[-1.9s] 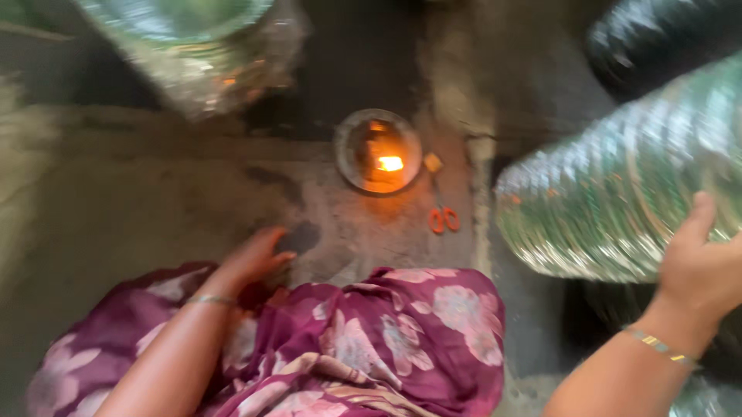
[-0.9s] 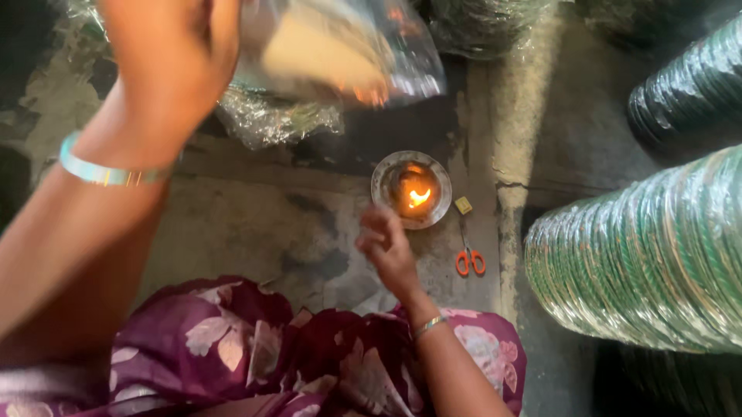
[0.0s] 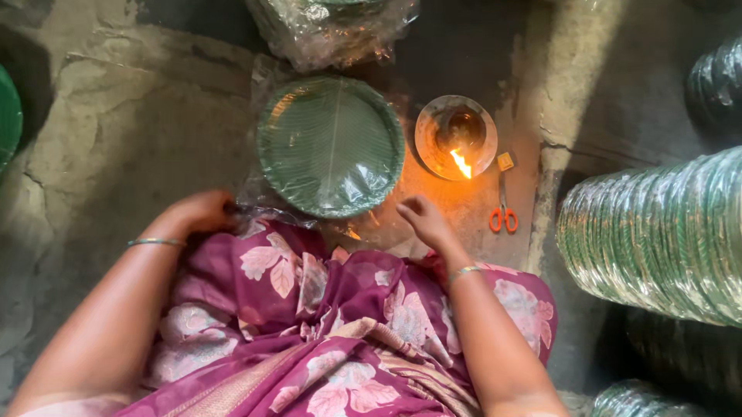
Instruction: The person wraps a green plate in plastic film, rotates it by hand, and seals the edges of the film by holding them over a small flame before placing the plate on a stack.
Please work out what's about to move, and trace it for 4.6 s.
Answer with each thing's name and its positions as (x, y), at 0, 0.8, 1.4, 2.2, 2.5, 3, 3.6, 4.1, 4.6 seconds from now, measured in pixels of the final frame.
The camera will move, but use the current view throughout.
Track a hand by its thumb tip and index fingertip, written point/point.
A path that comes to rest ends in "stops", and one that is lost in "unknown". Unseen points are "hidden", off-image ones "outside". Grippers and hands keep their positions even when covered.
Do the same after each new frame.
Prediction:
green plate in plastic film: (330, 146) (341, 151) (394, 57) (368, 208) (355, 204) (388, 229) (374, 203) (342, 193) (333, 154)
left hand: (242, 215)/(237, 200) (284, 191)/(283, 190) (292, 57)/(287, 72) (352, 128)/(347, 130) (319, 116)/(317, 117) (315, 139)/(318, 146) (319, 186)/(311, 190) (293, 161)/(269, 145) (298, 220)/(294, 178)
right hand: (399, 207)/(404, 206) (413, 198)/(409, 195) (447, 157)/(435, 155) (438, 166)/(449, 167) (414, 186)/(420, 172) (325, 160)/(327, 146) (447, 161)/(440, 163) (423, 179)/(425, 178) (407, 181)/(403, 165)

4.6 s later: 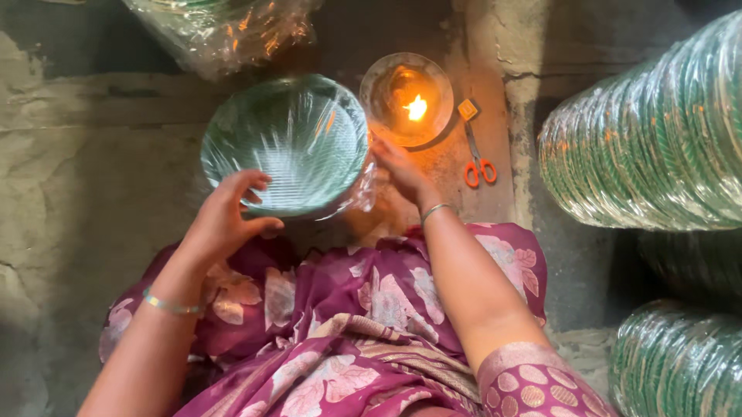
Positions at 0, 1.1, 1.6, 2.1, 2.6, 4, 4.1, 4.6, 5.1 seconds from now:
green plate in plastic film: (285, 146) outside (326, 173) (336, 180) (337, 205) outside outside outside hidden
left hand: (269, 222)/(252, 181) (204, 82)/(214, 83) (251, 139)/(249, 134) (249, 137)/(249, 138) (325, 134)/(322, 134) (295, 226)/(286, 162) (296, 236)/(299, 181) (305, 240)/(302, 207) (214, 72)/(128, 25)
right hand: (372, 152)/(366, 137) (402, 134)/(393, 135) (397, 124)/(394, 124) (405, 127)/(413, 119) (337, 152)/(335, 146) (653, 132)/(664, 118) outside (667, 88)/(666, 83) (329, 244)/(325, 236)

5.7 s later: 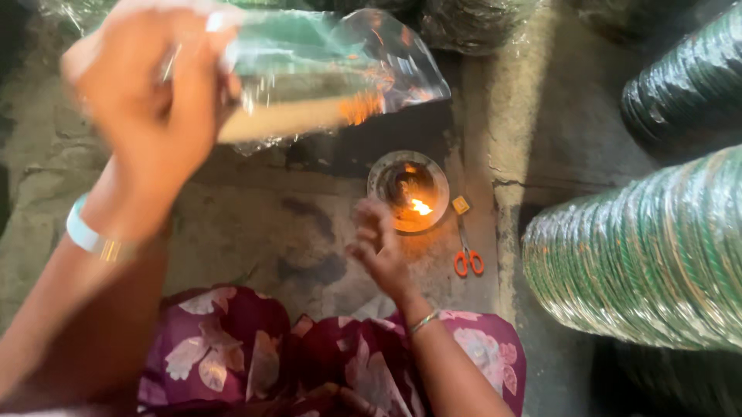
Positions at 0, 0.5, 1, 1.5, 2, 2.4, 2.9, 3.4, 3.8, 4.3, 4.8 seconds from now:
green plate in plastic film: (296, 75) (287, 179) (302, 200) (296, 195) (303, 260) (317, 105) (327, 234) (332, 240) (340, 258) (333, 244) (334, 238)
left hand: (195, 39)/(214, 55) (172, 130)/(185, 120) (218, 267)/(205, 267) (257, 243)/(261, 250) (203, 262)/(200, 263) (205, 126)/(200, 130) (289, 160)/(287, 161) (296, 166)/(293, 168) (290, 193)/(294, 191) (228, 175)/(245, 198) (287, 241)/(263, 224)
right hand: (354, 246)/(365, 212) (406, 194)/(402, 193) (362, 251)/(379, 237) (354, 240)/(352, 250) (415, 258)/(408, 246) (375, 185)/(365, 184) (387, 197)/(390, 197) (394, 197)/(407, 191) (333, 215)/(323, 212) (354, 190)/(352, 188) (402, 191)/(400, 196)

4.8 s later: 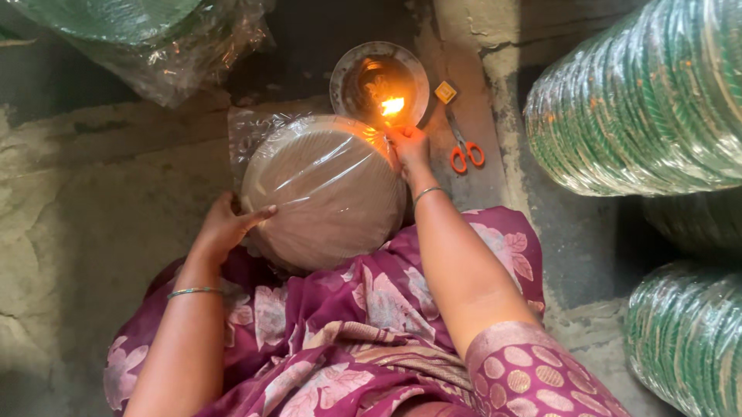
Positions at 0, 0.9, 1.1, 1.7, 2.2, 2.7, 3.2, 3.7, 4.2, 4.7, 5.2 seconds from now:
green plate in plastic film: (325, 193) (274, 173) (279, 181) (238, 240) (298, 211) (340, 189) (285, 200) (310, 210) (310, 177) (311, 137) outside
left hand: (273, 209)/(246, 197) (242, 239)/(204, 185) (234, 250)/(217, 227) (103, 185)/(103, 185) (197, 167)/(198, 163) (256, 159)/(255, 162) (197, 141)/(200, 142) (234, 140)/(233, 140) (252, 178)/(238, 178) (255, 203)/(194, 160) (304, 240)/(292, 204)
right hand: (386, 126)/(386, 131) (348, 167)/(343, 160) (354, 209)/(357, 197) (402, 141)/(391, 143) (369, 137)/(369, 136) (398, 124)/(411, 120) (337, 173)/(329, 157) (330, 146)/(330, 145) (385, 118)/(385, 117) (390, 193)/(372, 166) outside

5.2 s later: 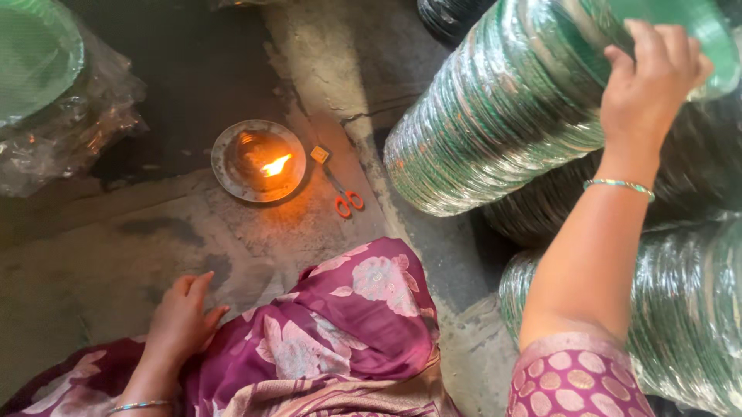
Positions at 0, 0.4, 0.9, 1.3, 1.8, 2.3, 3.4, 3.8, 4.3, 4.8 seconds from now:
green plate in plastic film: (23, 52) (23, 52) (18, 78) (53, 150) (114, 278) (167, 225) (129, 333) (107, 183) (227, 249) (209, 254)
left hand: (226, 307)/(208, 272) (172, 230)/(120, 209) (57, 142)/(46, 121) unknown
right hand: (617, 57)/(631, 30) (336, 195)/(328, 187) (266, 317)/(255, 310) (252, 284)/(239, 273) (258, 155)/(235, 152) (287, 248)/(294, 244) (328, 202)/(318, 191) (257, 187)/(247, 193) (290, 186)/(290, 181) (275, 190)/(281, 177)

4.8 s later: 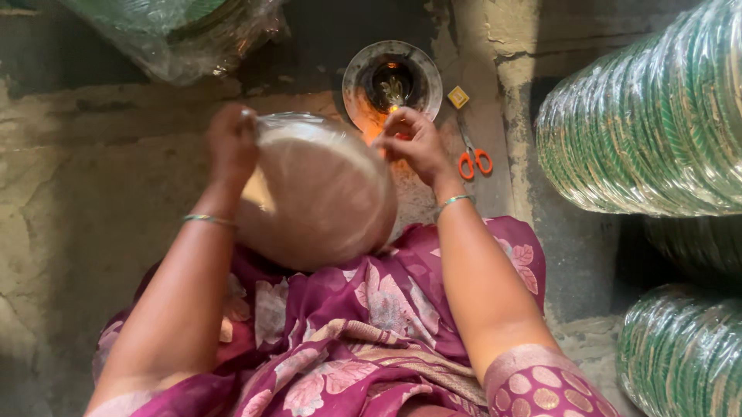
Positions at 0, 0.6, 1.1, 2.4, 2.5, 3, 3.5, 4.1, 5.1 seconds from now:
green plate in plastic film: (315, 192) (338, 225) (347, 183) (296, 186) (299, 193) (292, 215) (265, 101) (348, 185) (328, 200)
left hand: (255, 116)/(253, 120) (238, 151)/(255, 163) (284, 203)/(270, 193) (245, 234)/(220, 195) (242, 239)/(223, 211) (178, 261)/(172, 264) (141, 89)/(150, 92) (266, 149)/(264, 151) (255, 141)/(250, 139)
right hand: (383, 140)/(391, 128) (264, 182)/(268, 177) (413, 121)/(408, 124) (361, 191)/(362, 177) (369, 212)/(371, 201) (432, 236)/(426, 220) (385, 114)/(377, 119) (409, 117)/(420, 114) (374, 130)/(376, 133)

